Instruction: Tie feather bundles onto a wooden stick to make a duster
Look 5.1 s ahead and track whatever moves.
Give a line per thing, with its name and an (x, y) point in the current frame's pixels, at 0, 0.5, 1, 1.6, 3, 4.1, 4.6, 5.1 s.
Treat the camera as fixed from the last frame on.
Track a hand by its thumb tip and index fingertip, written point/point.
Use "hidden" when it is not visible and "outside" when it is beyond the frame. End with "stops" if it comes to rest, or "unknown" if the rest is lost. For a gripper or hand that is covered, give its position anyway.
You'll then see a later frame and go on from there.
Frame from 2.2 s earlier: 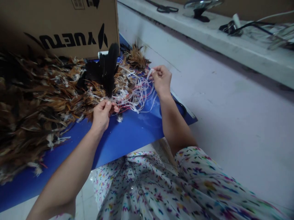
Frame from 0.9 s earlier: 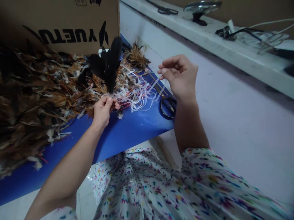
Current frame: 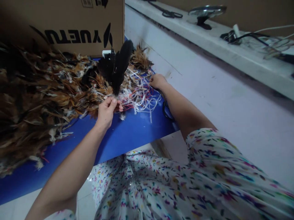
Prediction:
black feather bundle: (119, 69) (119, 69) (119, 68) (119, 69) (103, 63) (106, 67) (105, 67) (99, 68)
tangle of white and red strings: (142, 96) (143, 95) (143, 97) (143, 97) (137, 90) (136, 81) (139, 84) (141, 84)
single black feather: hidden hidden hidden hidden hidden hidden (113, 70) (119, 72)
left hand: (119, 98)/(118, 103) (119, 98)/(118, 103) (119, 97)/(118, 104) (119, 98)/(118, 103) (107, 91)/(108, 98) (108, 91)/(110, 97) (108, 90)/(109, 97) (105, 91)/(106, 99)
right hand: (150, 84)/(149, 84) (150, 75)/(151, 77) (156, 64)/(159, 62) (150, 70)/(155, 68) (135, 80)/(131, 76) (131, 90)/(130, 90) (137, 80)/(134, 79) unknown

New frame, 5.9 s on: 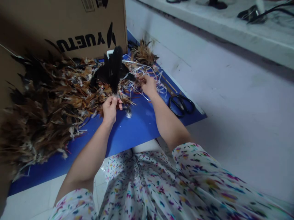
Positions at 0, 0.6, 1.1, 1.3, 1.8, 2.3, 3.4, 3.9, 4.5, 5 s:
black feather bundle: (114, 70) (117, 71) (116, 71) (116, 71) (118, 72) (119, 71) (119, 71) (119, 71) (119, 73) (123, 77)
tangle of white and red strings: (148, 81) (147, 83) (143, 85) (142, 85) (150, 84) (141, 87) (142, 87) (139, 88) stops
left hand: (118, 96)/(118, 101) (120, 96)/(118, 101) (120, 96)/(119, 101) (120, 95)/(119, 101) (120, 95)/(120, 101) (120, 96)/(120, 101) (120, 95)/(120, 101) (120, 95)/(120, 101) (126, 96)/(125, 103) (128, 99)/(128, 105)
right hand: (142, 83)/(138, 80) (149, 77)/(150, 74) unknown

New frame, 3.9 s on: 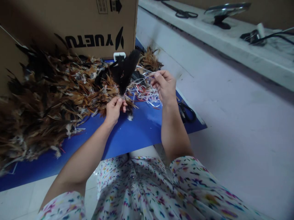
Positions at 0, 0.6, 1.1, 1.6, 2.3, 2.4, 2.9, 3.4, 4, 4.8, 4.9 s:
black feather bundle: (126, 72) (126, 74) (129, 78) (125, 79) (117, 74) (117, 74) (118, 73) (118, 73) (119, 73) stops
tangle of white and red strings: (148, 92) (148, 92) (148, 92) (148, 92) (154, 91) (154, 91) (154, 90) (153, 89) (147, 98) stops
left hand: (124, 96)/(123, 102) (129, 98)/(128, 105) (131, 101)/(130, 107) (129, 100)/(128, 105) (123, 97)/(122, 102) stops
right hand: (154, 71)/(153, 77) (137, 100)/(139, 100) (134, 115)/(132, 116) (132, 122)/(129, 123) (148, 89)/(142, 85) (148, 89)/(143, 85) (142, 85)/(138, 85) (138, 86)/(135, 87) (142, 78)/(147, 79) (143, 88)/(146, 82) (143, 90)/(146, 83)

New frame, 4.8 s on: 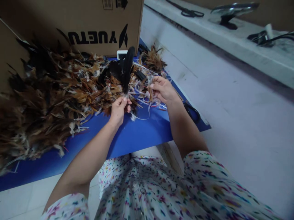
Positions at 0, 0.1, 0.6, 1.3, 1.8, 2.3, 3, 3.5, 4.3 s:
black feather bundle: (126, 71) (127, 70) (126, 69) (127, 66) (137, 74) (132, 74) stops
tangle of white and red strings: (155, 98) (155, 98) (155, 98) (155, 98) (155, 98) (155, 98) (155, 98) (161, 94) (158, 97)
small brown feather: (151, 92) (150, 92) (148, 94) (143, 102) (140, 112) (141, 110) (136, 115) stops
left hand: (129, 95)/(128, 102) (129, 94)/(128, 101) (127, 95)/(127, 101) (129, 94)/(128, 102) (135, 98)/(134, 105) (134, 96)/(132, 104) stops
right hand: (149, 87)/(152, 81) (148, 89)/(151, 81) (148, 90)/(147, 85) (142, 95)/(148, 98) (137, 105)/(144, 110) (140, 105)/(142, 105) (147, 89)/(142, 87) (145, 89)/(142, 89) (147, 95)/(145, 93)

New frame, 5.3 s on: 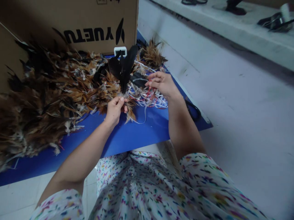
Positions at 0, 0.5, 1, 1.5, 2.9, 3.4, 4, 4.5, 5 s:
tangle of white and red strings: (153, 95) (153, 95) (152, 93) (151, 94) (153, 95) (152, 95) (158, 92) (160, 91) (161, 92)
right hand: (147, 84)/(149, 79) (149, 83)/(146, 80) (142, 94)/(137, 91) (149, 85)/(145, 85) (151, 78)/(152, 84) (149, 82)/(148, 84) (135, 93)/(136, 87) (148, 81)/(146, 81) (145, 86)/(144, 85)

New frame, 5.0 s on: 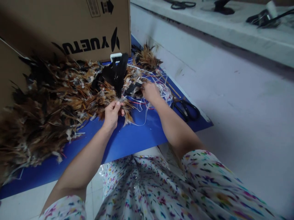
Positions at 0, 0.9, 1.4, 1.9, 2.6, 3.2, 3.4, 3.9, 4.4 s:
black feather bundle: (119, 75) (118, 75) (117, 75) (124, 76) (135, 77) (136, 81) (135, 81) (136, 82) (138, 80)
single black feather: (134, 90) (131, 94) (130, 95) (130, 98) hidden hidden hidden hidden hidden
left hand: (122, 100)/(121, 105) (123, 100)/(121, 105) (122, 100)/(121, 104) (122, 100)/(123, 106) (123, 102)/(128, 108) (125, 101)/(130, 108) (126, 101)/(131, 108) (128, 103)/(132, 108) (126, 103)/(129, 110)
right hand: (142, 89)/(141, 89) (139, 95)/(139, 95) (140, 96)/(140, 95) (140, 96)/(140, 97) (140, 98)/(142, 98) (141, 97)/(143, 98) (141, 98)/(143, 99) (142, 98)/(143, 98) (140, 97)/(140, 97)

